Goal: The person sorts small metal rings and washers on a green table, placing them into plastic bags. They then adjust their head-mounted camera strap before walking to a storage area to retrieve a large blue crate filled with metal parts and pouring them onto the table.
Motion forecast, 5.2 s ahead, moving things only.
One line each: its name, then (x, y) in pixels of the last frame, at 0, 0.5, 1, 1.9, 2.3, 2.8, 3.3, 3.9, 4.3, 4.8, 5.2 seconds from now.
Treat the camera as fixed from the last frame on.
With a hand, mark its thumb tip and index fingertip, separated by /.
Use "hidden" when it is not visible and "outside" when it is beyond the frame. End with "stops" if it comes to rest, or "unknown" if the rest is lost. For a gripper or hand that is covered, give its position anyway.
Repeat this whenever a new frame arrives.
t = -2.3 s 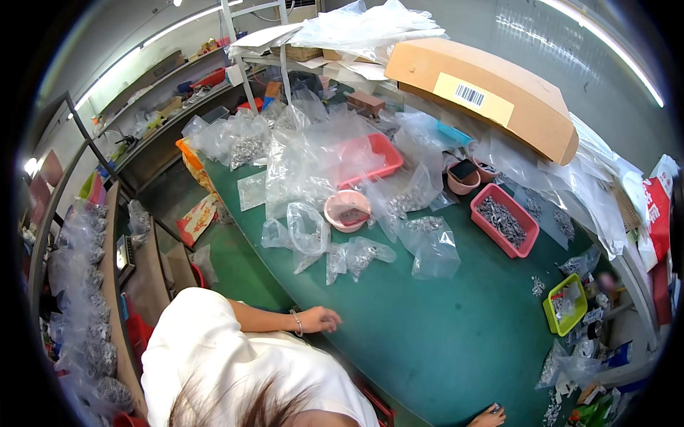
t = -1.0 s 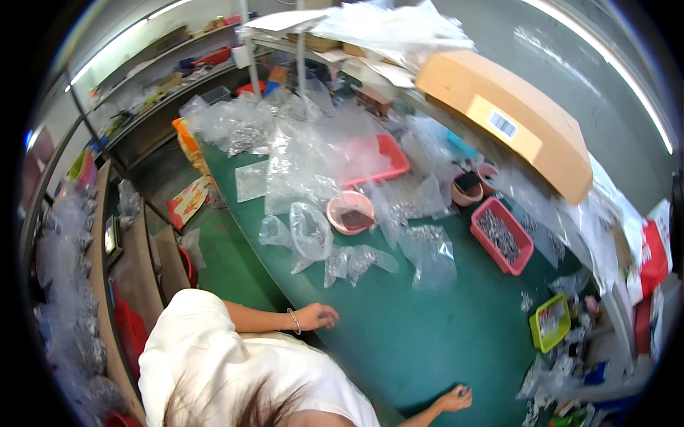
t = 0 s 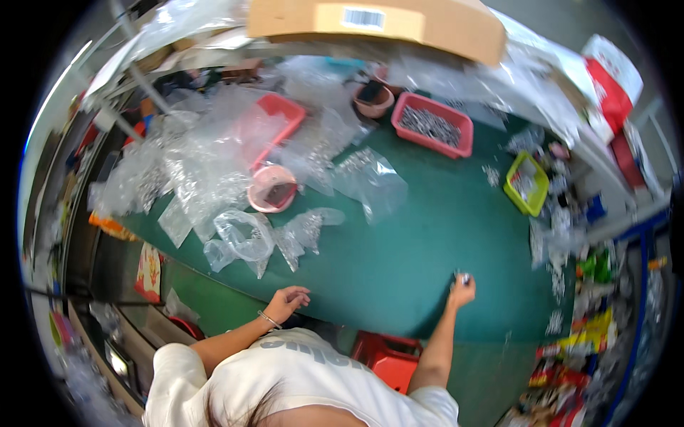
handful of shiny metal parts: (465, 280) (462, 283) (472, 271) (455, 294) (410, 287) (373, 263) (362, 303) hidden hidden hidden hidden
crumpled clear plastic bag: (227, 133) (227, 133) (227, 133) (227, 133) (224, 132) (317, 127) (344, 279) (373, 345) outside outside outside
left hand: (302, 299)/(308, 294) (291, 297)/(297, 291) (293, 290)/(298, 285) (214, 206)/(214, 197) (213, 154)/(209, 163) (313, 196)/(299, 188) (363, 273)/(361, 267) (390, 320)/(390, 316) (354, 404)/(370, 402) (318, 410)/(321, 410) outside
right hand: (463, 275)/(469, 275) (477, 275)/(472, 271) (467, 269)/(473, 269) (455, 285)/(460, 287) (410, 279)/(415, 278) (373, 259)/(382, 253) (364, 291)/(369, 288) (374, 367)/(381, 363) (344, 414)/(347, 412) outside (256, 426)/(255, 422)

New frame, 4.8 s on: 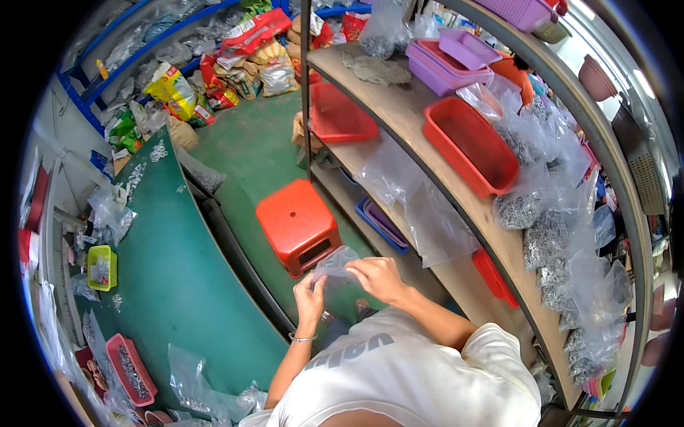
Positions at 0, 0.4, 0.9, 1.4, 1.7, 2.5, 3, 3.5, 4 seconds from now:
crumpled clear plastic bag: (337, 268) (394, 273) (513, 260) (513, 135) (438, 60) (434, 84) (439, 88) (392, 85) (392, 85)
left hand: (325, 278)/(324, 275) (377, 267)/(376, 263) (429, 269)/(419, 240) (381, 232)/(372, 218) (321, 233)/(317, 222) (276, 224)/(282, 221) (277, 247)/(278, 244) (264, 289)/(263, 285) (225, 312)/(224, 308)
right hand: (350, 272)/(351, 262) (409, 286)/(409, 288) (507, 270)/(499, 276) (498, 88)/(486, 92) (460, 37)/(451, 36) (474, 65)/(471, 66) (480, 59)/(483, 71) (315, 235)/(316, 230) (301, 242)/(303, 232)

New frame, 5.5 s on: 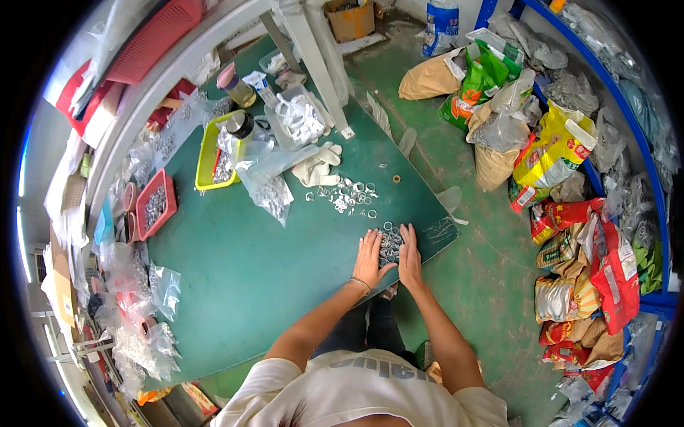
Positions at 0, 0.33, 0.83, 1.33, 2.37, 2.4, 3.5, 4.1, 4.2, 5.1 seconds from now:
pile of thin metal rings: (390, 246) (392, 240) (386, 240) (372, 247) stops
pile of mixed metal rings and washers: (351, 196) (351, 196) (351, 196) (351, 196) (349, 195) (347, 196) (337, 203) (344, 206) stops
left hand: (394, 264)/(380, 233) (397, 258)/(385, 231) (387, 259)/(376, 235) (365, 253)/(352, 233) (319, 206)/(314, 188) (314, 205)/(307, 186) (328, 199)/(326, 187) (342, 231)/(341, 185) (342, 226)/(344, 181) (340, 217)/(345, 203)
right hand: (405, 245)/(409, 226) (404, 234)/(405, 227) (400, 230)/(403, 226) (382, 211)/(386, 209) (369, 201)/(371, 188) (369, 201)/(370, 186) (348, 195)/(344, 180) (357, 225)/(363, 194) (356, 226)/(360, 194) (349, 222)/(352, 198)

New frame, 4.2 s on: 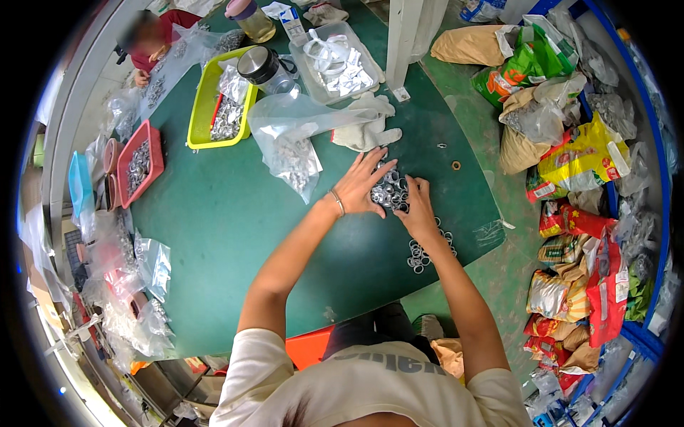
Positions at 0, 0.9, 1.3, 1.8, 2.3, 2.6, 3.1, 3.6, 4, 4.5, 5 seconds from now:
pile of mixed metal rings and washers: (390, 190) (390, 194) (387, 193) (391, 191) (388, 199) (391, 194) (373, 186) (367, 227) (342, 236) (331, 217) (321, 247)
left hand: (382, 212)/(396, 160) (379, 199)/(389, 184) (383, 215)/(388, 181) (385, 206)/(391, 178) (385, 205)/(392, 181) (389, 193)/(392, 179) (356, 153)/(368, 156) (363, 200)/(382, 206) (337, 211)/(349, 214) (321, 195)/(328, 196) (312, 228)/(319, 229)
right hand: (397, 212)/(408, 176) (390, 208)/(399, 179) (391, 210)/(401, 176) (393, 210)/(401, 176) (390, 204)/(396, 184) (395, 197)/(399, 181) (408, 185)/(408, 175) (373, 230)/(369, 213) (380, 228)/(395, 183) (354, 222)/(349, 182) (363, 227)/(347, 190)

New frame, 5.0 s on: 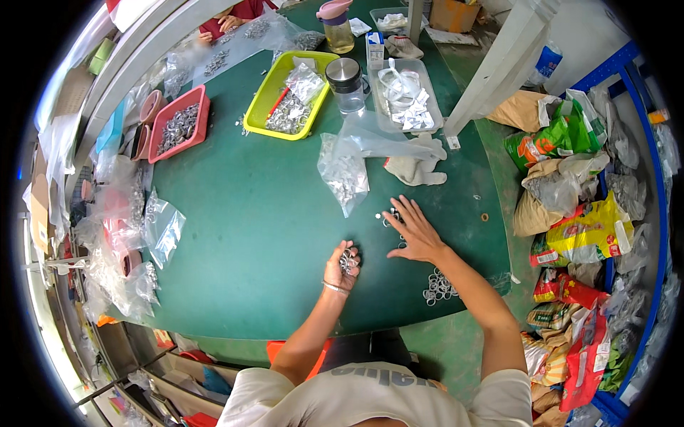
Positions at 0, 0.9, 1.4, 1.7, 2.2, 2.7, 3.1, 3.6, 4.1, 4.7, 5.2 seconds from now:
pile of mixed metal rings and washers: (348, 260) (368, 269) (379, 265) (381, 264) (372, 266) (366, 268) (362, 269) (405, 223) (414, 223) stops
left hand: (343, 241)/(349, 243) (365, 248)/(372, 250) (377, 242)/(395, 246) (381, 240)/(402, 245) (369, 246)/(379, 248) (363, 249)/(373, 251) (358, 250)/(367, 251) (398, 206)/(402, 206) (423, 217)/(422, 199) (264, 227)/(245, 205) unknown
right hand: (391, 252)/(387, 214) (392, 211)/(399, 210) (370, 261)/(370, 254) (369, 265)/(374, 260) (412, 228)/(421, 213) (418, 223)/(418, 217) (406, 230)/(407, 222) (436, 242)/(441, 230) (450, 291)/(473, 268) (430, 231)/(429, 214) (100, 118)/(87, 103)

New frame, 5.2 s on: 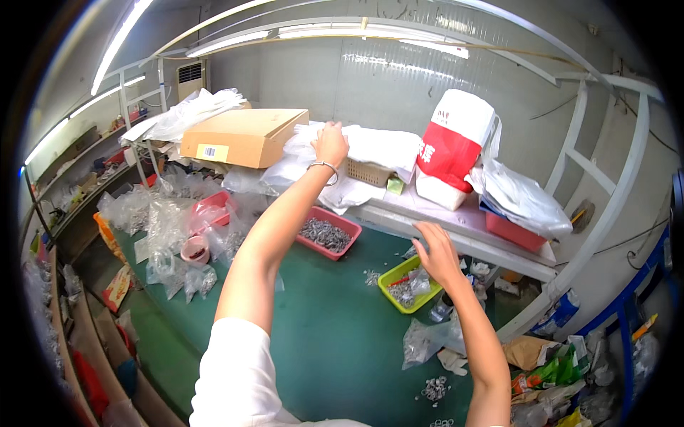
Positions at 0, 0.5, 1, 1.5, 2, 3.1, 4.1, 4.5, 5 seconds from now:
flat clear plastic bag: (358, 137) (360, 130) (335, 231) (337, 381) stops
left hand: (346, 138)/(340, 130) (355, 124)/(345, 129) (318, 265)/(324, 264) (352, 408)/(360, 400) outside outside outside outside outside
right hand: (419, 241)/(419, 227) (364, 162)/(373, 140) outside outside outside outside outside outside outside

